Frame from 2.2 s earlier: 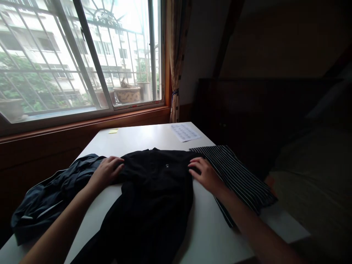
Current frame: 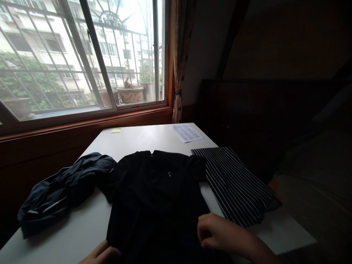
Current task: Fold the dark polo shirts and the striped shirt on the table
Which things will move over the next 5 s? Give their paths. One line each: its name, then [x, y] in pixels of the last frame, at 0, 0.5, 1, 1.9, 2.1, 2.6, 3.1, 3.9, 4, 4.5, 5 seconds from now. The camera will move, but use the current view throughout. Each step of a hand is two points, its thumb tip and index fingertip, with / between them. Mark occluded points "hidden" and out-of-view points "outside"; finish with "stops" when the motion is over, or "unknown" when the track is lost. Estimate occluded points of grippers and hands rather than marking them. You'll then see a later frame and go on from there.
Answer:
black polo shirt with chest logo: [157, 207] [155, 214] [154, 210] [154, 219] [154, 218] [155, 207] [154, 209] stops
right hand: [208, 249]/[203, 247] [194, 185]/[193, 186] [165, 161]/[166, 155] [166, 184]/[163, 173] [167, 181]/[165, 178] [165, 151]/[164, 143] [191, 166]/[191, 164] [200, 160]/[200, 159] [199, 160]/[200, 158] [208, 172]/[210, 171] [200, 179]/[201, 174]

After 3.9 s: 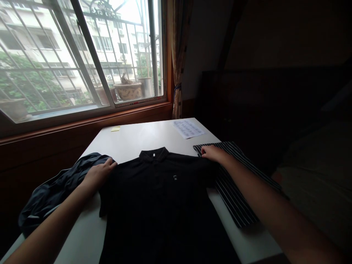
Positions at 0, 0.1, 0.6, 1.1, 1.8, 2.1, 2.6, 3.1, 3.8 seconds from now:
left hand: [108, 169]/[117, 166] [110, 170]/[118, 166] [96, 198]/[93, 194] [108, 197]/[102, 195] [96, 203]/[95, 191] [94, 204]/[99, 194] [147, 170]/[145, 162] [141, 169]/[138, 160] [145, 164]/[142, 158]
right hand: [203, 157]/[203, 156] [202, 156]/[203, 155] [212, 168]/[214, 168] [203, 176]/[205, 171] [212, 180]/[213, 164] [213, 183]/[208, 173] [171, 166]/[171, 158] [172, 166]/[173, 156] [165, 161]/[166, 155]

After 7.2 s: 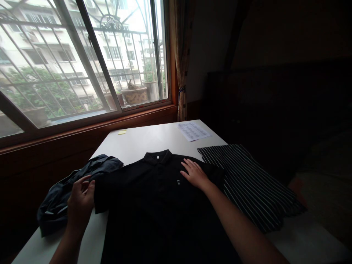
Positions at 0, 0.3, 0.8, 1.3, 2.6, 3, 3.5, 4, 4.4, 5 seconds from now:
left hand: [95, 182]/[90, 176] [97, 182]/[92, 176] [97, 186]/[86, 179] [103, 196]/[99, 185] [98, 192]/[95, 189] [99, 186]/[98, 185] [99, 188]/[99, 178] [124, 183]/[130, 177] [138, 176]/[135, 168] [129, 174]/[124, 167]

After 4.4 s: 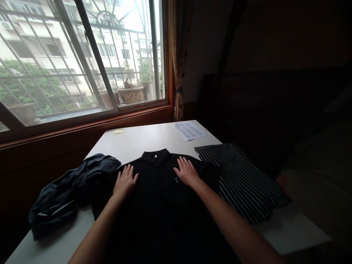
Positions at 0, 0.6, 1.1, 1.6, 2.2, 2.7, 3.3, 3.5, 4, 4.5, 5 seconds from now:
black polo shirt with chest logo: [159, 210] [159, 210] [160, 211] [160, 211] [160, 208] [159, 201] [158, 198] [157, 198] [159, 200] stops
left hand: [137, 174]/[133, 167] [128, 173]/[122, 166] [127, 173]/[122, 166] [143, 173]/[143, 167] [144, 165]/[142, 158] [143, 160]/[141, 154] [143, 157]/[140, 151] [141, 160]/[141, 153] [151, 196]/[150, 181] [134, 211]/[136, 193] [139, 174]/[137, 167]
right hand: [175, 168]/[178, 159] [186, 165]/[190, 157] [187, 164]/[192, 157] [177, 165]/[177, 158] [168, 160]/[169, 154] [165, 156]/[167, 150] [165, 153]/[167, 148] [171, 155]/[171, 149] [170, 192]/[169, 177] [190, 201]/[186, 186] [172, 173]/[172, 165]

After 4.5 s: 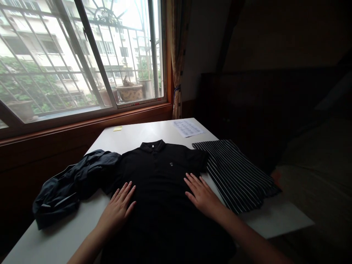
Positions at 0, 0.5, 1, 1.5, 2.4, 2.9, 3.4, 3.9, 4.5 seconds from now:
black polo shirt with chest logo: [157, 194] [157, 194] [157, 191] [158, 186] [157, 177] [156, 178] [157, 180] [158, 185] [158, 186]
left hand: [134, 202]/[136, 186] [138, 168]/[136, 162] [136, 156]/[132, 152] [137, 150]/[133, 146] [137, 146]/[134, 143] [135, 172]/[138, 163] [118, 227]/[125, 209] [103, 241]/[110, 229] [109, 257]/[116, 244]
right hand: [187, 193]/[184, 179] [170, 168]/[170, 160] [166, 151]/[170, 146] [166, 145]/[170, 141] [166, 141]/[169, 137] [176, 156]/[175, 150] [198, 191]/[195, 178] [213, 192]/[210, 183] [213, 211]/[205, 194]

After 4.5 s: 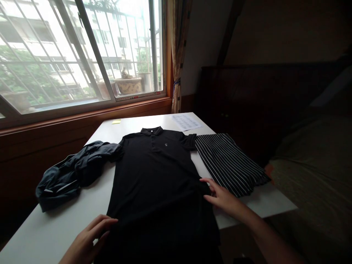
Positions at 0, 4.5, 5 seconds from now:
left hand: [109, 234]/[116, 224] [106, 227]/[108, 209] unknown
right hand: [206, 197]/[200, 182] [207, 204]/[201, 193] [218, 208]/[208, 198]

